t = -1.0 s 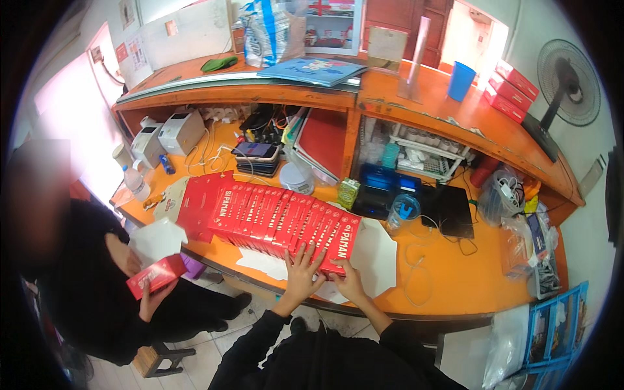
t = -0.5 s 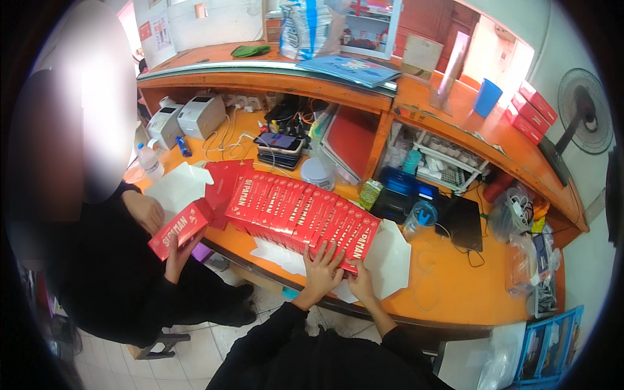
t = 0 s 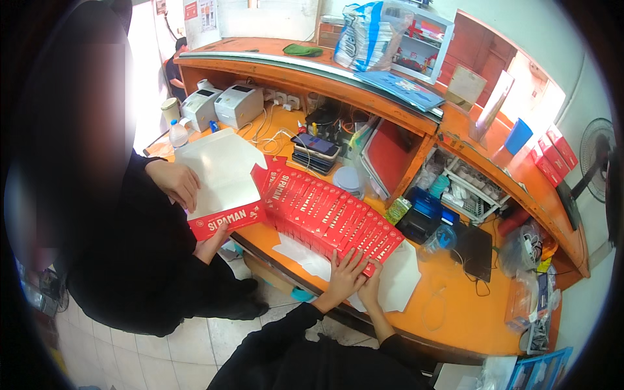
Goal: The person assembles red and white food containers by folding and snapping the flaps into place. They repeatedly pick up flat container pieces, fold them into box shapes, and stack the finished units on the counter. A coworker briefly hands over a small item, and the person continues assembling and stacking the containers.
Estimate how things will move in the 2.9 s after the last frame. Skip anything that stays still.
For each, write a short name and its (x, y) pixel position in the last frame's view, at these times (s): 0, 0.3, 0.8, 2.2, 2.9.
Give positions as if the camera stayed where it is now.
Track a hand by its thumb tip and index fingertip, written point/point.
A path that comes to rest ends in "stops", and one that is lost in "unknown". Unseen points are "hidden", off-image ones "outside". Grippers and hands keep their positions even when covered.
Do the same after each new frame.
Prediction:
stack of nested red and white food boxes: (331, 220) (331, 219) (339, 226) (289, 199) (289, 199)
left hand: (363, 276)/(367, 259) (359, 277)/(359, 256) (293, 217)/(279, 214) (281, 344)/(283, 340) (321, 299)/(326, 294)
right hand: (358, 274)/(371, 260) (361, 279)/(378, 259) (370, 248)/(372, 237) (359, 351)/(359, 350) (358, 330)/(362, 325)

